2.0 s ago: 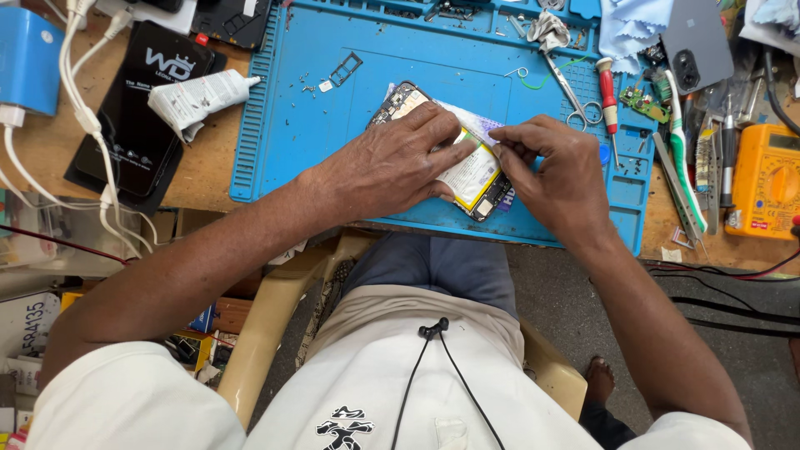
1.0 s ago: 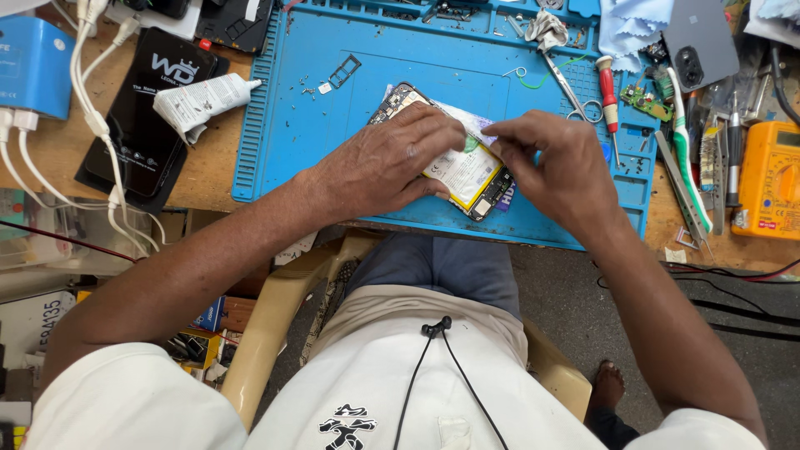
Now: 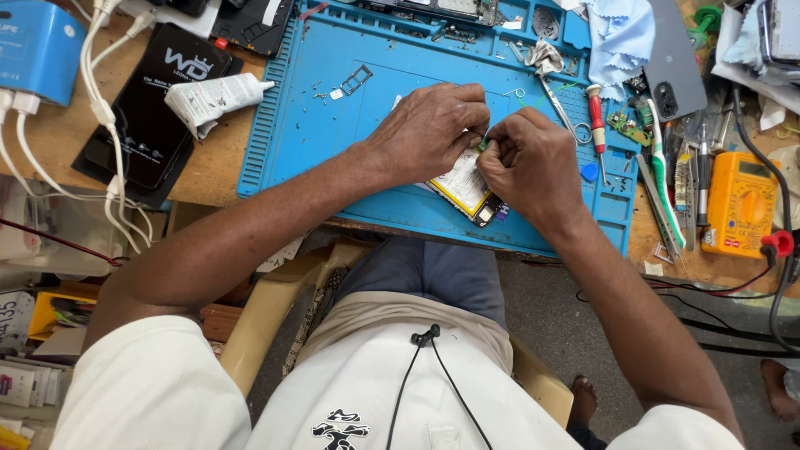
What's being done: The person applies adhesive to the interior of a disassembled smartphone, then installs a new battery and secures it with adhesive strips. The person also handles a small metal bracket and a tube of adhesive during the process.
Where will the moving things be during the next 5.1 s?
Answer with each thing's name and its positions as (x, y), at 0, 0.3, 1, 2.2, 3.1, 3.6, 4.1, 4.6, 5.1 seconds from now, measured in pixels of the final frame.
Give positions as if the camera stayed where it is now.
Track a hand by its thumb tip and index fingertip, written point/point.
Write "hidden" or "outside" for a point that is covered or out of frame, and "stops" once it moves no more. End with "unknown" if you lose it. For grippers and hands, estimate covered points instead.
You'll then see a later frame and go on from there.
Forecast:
opened smartphone with yellow-edged battery: (454, 170) (457, 170) (457, 170) (476, 167) (490, 156) (500, 156) stops
white and black adhesive tube: (215, 100) (215, 100) (215, 100) (215, 100) (215, 100) (273, 56) (439, 252) (518, 277) (603, 215)
purple and white card packet: (502, 211) (502, 211) (502, 211) (502, 211) (507, 134) (524, 138) stops
left hand: (479, 136)/(474, 135) (479, 137)/(472, 136) (483, 141)/(478, 135) (477, 161)/(479, 150) (474, 175)/(477, 152) (270, 74)/(255, 21) (463, 260)/(447, 212) (533, 299)/(526, 266) (502, 177)/(520, 142)
right hand: (493, 142)/(497, 142) (514, 131)/(513, 126) (495, 147)/(492, 144) (476, 225)/(510, 169) (500, 209)/(519, 153) (556, 184)/(580, 151) (502, 272)/(485, 236) (548, 259)/(547, 222) (618, 234)/(618, 216)

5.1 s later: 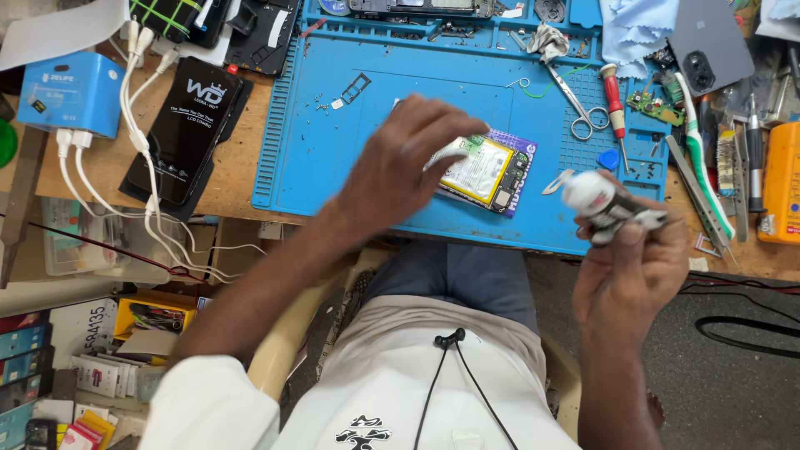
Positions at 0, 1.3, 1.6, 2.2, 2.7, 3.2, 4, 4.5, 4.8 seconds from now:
opened smartphone with yellow-edged battery: (460, 160) (443, 166) (442, 168) (445, 169) (454, 164) stops
white and black adhesive tube: (610, 206) (512, 159) (511, 160) (509, 160) (607, 149) (622, 147) (623, 145) (631, 144) (630, 142)
left hand: (475, 174)/(486, 136) (471, 122)/(466, 120) (471, 122)/(466, 121) (472, 123)/(466, 122) (444, 149)/(469, 144) (443, 200)/(463, 150) (444, 206)/(467, 154) stops
right hand: (616, 226)/(619, 206) (517, 171)/(528, 149) (512, 169)/(520, 150) (509, 168)/(517, 148) (618, 159)/(616, 151) (651, 157)/(639, 145) (657, 156)/(639, 144) (668, 158)/(644, 142) (668, 151)/(643, 137)

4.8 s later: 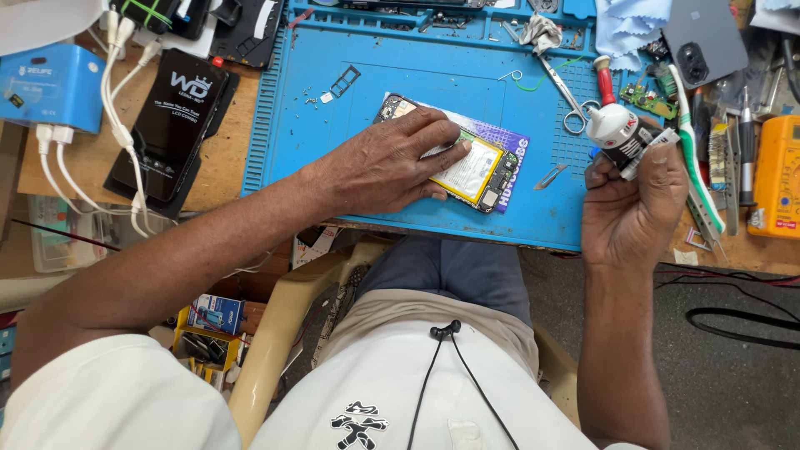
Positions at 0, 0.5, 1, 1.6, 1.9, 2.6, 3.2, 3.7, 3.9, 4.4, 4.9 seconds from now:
opened smartphone with yellow-edged battery: (449, 156) (450, 140) (450, 140) (450, 140) (445, 142) (455, 157) (450, 154) (427, 157) (429, 157) (439, 158) (441, 157)
white and black adhesive tube: (628, 136) (649, 161) (538, 197) (219, 84) (244, 136) stops
small metal scalpel blade: (550, 176) (550, 176) (550, 176) (550, 176) (550, 176) (550, 176) (550, 176) (550, 176) (546, 178) (524, 150) (502, 120)
left hand: (441, 203)/(464, 149) (300, 68)/(302, 50) (507, 230)/(524, 170) (248, 104)/(206, 47) (384, 162)/(376, 92) (443, 138)/(454, 118) (462, 111)/(459, 112) (473, 113)/(467, 113) (474, 108)/(471, 105) stops
right hand: (666, 146)/(640, 132) (656, 189)/(654, 166) (540, 236)/(516, 210) (562, 194)/(568, 172) (474, 169)/(475, 127) (525, 151)/(532, 111) (491, 211)/(498, 174) (613, 152)/(615, 133) (576, 184)/(565, 164) (567, 159)/(570, 147) (508, 124)/(509, 112)

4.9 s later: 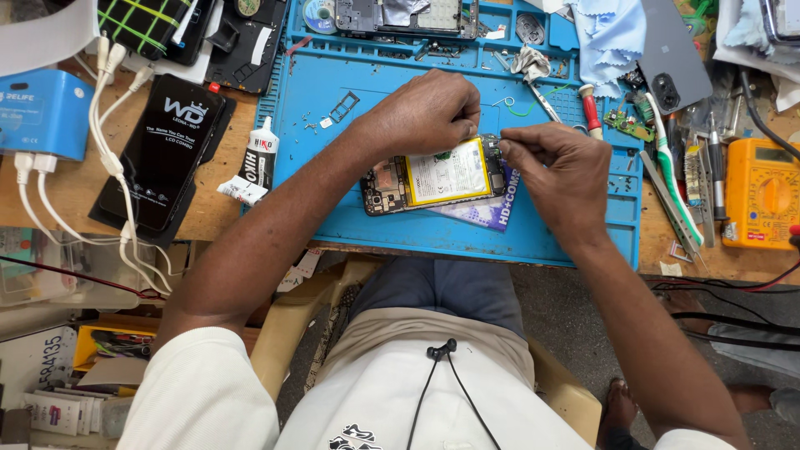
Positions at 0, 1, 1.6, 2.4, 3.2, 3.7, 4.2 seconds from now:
small metal scalpel blade: (496, 140) (485, 138) (482, 138) stops
left hand: (466, 128)/(463, 131) (473, 125)/(468, 128) (469, 121)/(471, 125) (478, 119)/(473, 121) (465, 136)/(469, 115) (459, 123)/(470, 108) (464, 127)/(473, 108)
right hand: (505, 144)/(505, 133) (493, 145)/(494, 138) (489, 153)/(485, 137) (485, 154)/(478, 139) (487, 156)/(478, 136) stops

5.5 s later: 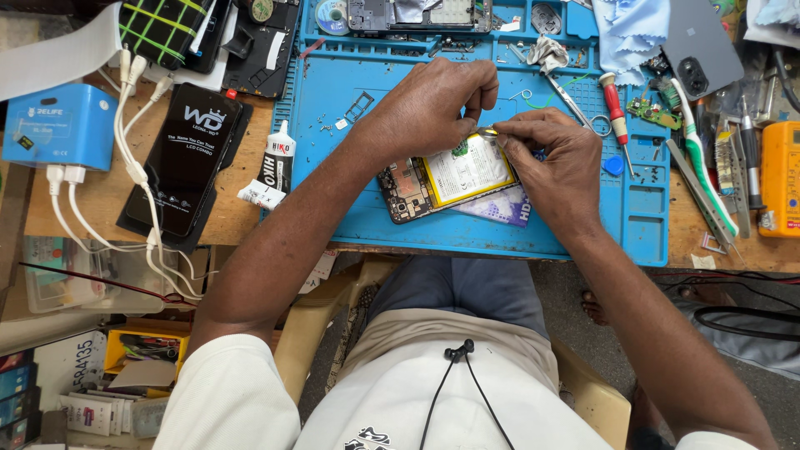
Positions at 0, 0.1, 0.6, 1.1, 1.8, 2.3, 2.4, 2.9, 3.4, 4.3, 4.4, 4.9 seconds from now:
small metal scalpel blade: (486, 131) (485, 132) (486, 137) (486, 138) (489, 135) (483, 133) (482, 133) (477, 140) (475, 138) (463, 140) (464, 140) hidden
left hand: (471, 123)/(482, 104) (471, 123)/(483, 104) (470, 120)/(483, 106) (469, 121)/(484, 104) (473, 119)/(489, 101) (468, 117)/(487, 97) (468, 116)/(487, 97) (469, 115)/(485, 97) (472, 112)/(485, 94) (442, 128)/(439, 129) (448, 135)/(438, 130) (432, 133)/(436, 133)
right hand: (503, 138)/(496, 126) (501, 138)/(496, 125) (502, 148)/(493, 132) (506, 150)/(494, 134) (502, 145)/(493, 131) (499, 146)/(488, 132) (498, 146)/(487, 132) (493, 151)/(486, 139) (493, 148)/(484, 137) (478, 151)/(471, 138) stops

